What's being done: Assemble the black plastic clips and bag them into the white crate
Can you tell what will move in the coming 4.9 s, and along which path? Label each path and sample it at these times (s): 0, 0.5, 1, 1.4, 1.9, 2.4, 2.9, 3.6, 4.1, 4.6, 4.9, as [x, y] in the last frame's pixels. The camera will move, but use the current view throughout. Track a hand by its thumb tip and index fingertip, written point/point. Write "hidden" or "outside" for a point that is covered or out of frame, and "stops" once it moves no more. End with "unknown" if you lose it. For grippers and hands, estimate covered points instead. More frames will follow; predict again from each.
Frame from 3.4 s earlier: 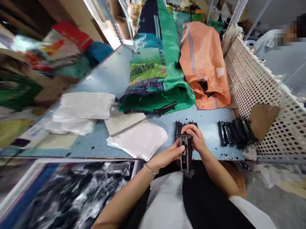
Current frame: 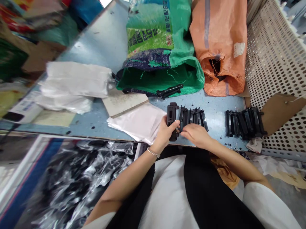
black plastic clip: [173, 120] [186, 123] hidden hidden hidden hidden [181, 119] stops
black plastic clip: [170, 91] [170, 91] [197, 107] [186, 119] [184, 120] [176, 115] [175, 118] [168, 118] [147, 108] [147, 133] [146, 125]
clear plastic bag: hidden hidden hidden hidden hidden hidden hidden hidden [141, 123] [141, 122] [134, 121]
left hand: [175, 117]/[172, 117] [186, 111]/[185, 107] [189, 117]/[191, 103] [188, 128]/[183, 103] [187, 127]/[184, 105] [179, 118]/[177, 103] [177, 116]/[178, 111] [156, 125]/[152, 119] [143, 120]/[142, 122] [133, 123]/[138, 110] [131, 136]/[132, 120]
right hand: [180, 133]/[183, 131] [204, 123]/[205, 115] [203, 113]/[202, 109] [197, 113]/[195, 113] [193, 112]/[194, 112] [182, 123]/[185, 126] [200, 120]/[203, 115] [173, 136]/[174, 128] [156, 121]/[152, 121] [164, 136]/[156, 143] [159, 128]/[151, 135]

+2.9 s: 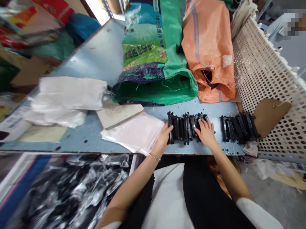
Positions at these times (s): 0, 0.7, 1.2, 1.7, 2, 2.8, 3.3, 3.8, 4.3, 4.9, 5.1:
black plastic clip: [176, 128] [176, 128] [176, 128] [176, 128] [176, 128] [176, 128] [179, 131] [166, 134] [153, 142] [112, 164] [24, 215]
black plastic clip: [171, 127] [164, 129] [142, 120] [143, 145] [142, 137] [25, 203] hidden hidden hidden hidden hidden
black plastic clip: hidden [177, 128] [177, 128] [177, 128] [177, 128] [177, 128] [177, 128] [177, 128] [177, 128] [177, 128] [186, 126]
clear plastic bag: hidden hidden [136, 134] [137, 134] [129, 134] outside hidden hidden hidden hidden hidden
clear plastic bag: hidden hidden hidden hidden hidden hidden [141, 138] [145, 136] [143, 134] [113, 159] [17, 218]
left hand: [173, 126]/[174, 120] [152, 136]/[148, 130] [138, 131]/[137, 134] [128, 135]/[133, 122] [126, 149]/[128, 133] [43, 191]/[40, 193] [139, 142]/[138, 146] [142, 138]/[143, 139] [139, 142]/[144, 129] [112, 179]/[117, 166] [42, 203]/[33, 216]
right hand: [195, 128]/[198, 122] [169, 146]/[170, 137] [152, 132]/[147, 132] [161, 147]/[152, 154] [155, 139]/[147, 146] [158, 149]/[155, 145] [186, 122]/[175, 121] [173, 142]/[174, 138] [163, 139]/[154, 152] [167, 150]/[162, 144] [187, 132]/[191, 123]

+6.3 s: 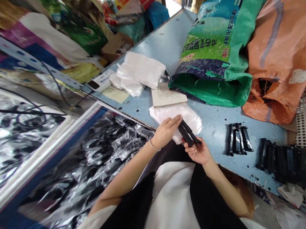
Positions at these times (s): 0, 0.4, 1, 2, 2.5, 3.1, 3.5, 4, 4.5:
black plastic clip: [232, 139] [232, 139] [232, 139] [232, 139] [232, 139] [255, 157] [233, 149] [218, 134] [163, 148]
clear plastic bag: hidden [209, 133] [213, 137] [205, 135] [208, 139] [224, 135] [237, 143] [219, 131] [168, 145]
left hand: [174, 127]/[184, 121] [187, 151]/[195, 145] unknown
right hand: [194, 136]/[186, 139] [185, 155]/[186, 138] [200, 138]/[199, 140] [213, 132]/[207, 128] [211, 135]/[211, 128] [254, 167]/[242, 159] [235, 157]/[228, 154] [223, 146]/[223, 142] [212, 155]/[203, 150]

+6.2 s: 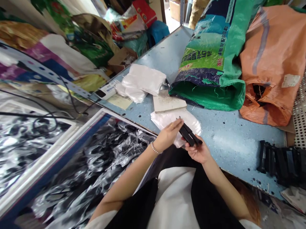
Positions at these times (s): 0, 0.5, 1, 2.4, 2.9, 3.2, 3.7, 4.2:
green printed woven sack: [212, 59] [212, 59] [212, 59] [215, 56] [223, 53] [216, 64] [212, 84] [209, 88]
black plastic clip: [189, 134] [171, 134] hidden hidden hidden hidden hidden hidden
clear plastic bag: [182, 126] [169, 130] hidden hidden hidden hidden hidden hidden
left hand: [176, 132]/[185, 123] [171, 149]/[177, 141] unknown
right hand: [194, 134]/[186, 140] [184, 152]/[181, 142] [188, 125]/[181, 121] [218, 120]/[215, 116] [245, 100]/[240, 98] [253, 74]/[247, 81] [223, 66]/[226, 69] [216, 85]/[215, 90]

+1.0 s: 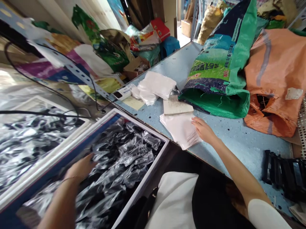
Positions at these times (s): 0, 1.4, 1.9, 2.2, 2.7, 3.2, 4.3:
green printed woven sack: [220, 69] [222, 68] [229, 65] [222, 75] [217, 92] [214, 96] [227, 100]
right hand: [194, 128]/[188, 124] [222, 125]/[219, 122] [249, 108]/[245, 106] [257, 85]/[251, 91] [228, 77]/[231, 79] [221, 93]/[220, 98] [226, 123]/[225, 120]

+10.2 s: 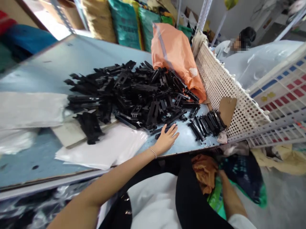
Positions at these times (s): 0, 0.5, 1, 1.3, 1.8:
pile of black plastic clip parts: [136, 95] [142, 95] [140, 90] [140, 91] [142, 87]
black plastic clip: [195, 130] [195, 130] [195, 130] [194, 127] [160, 134]
left hand: [173, 140]/[179, 134] [168, 125]/[173, 118] [169, 108]/[171, 104] [166, 115]/[170, 109] [166, 129]/[165, 130]

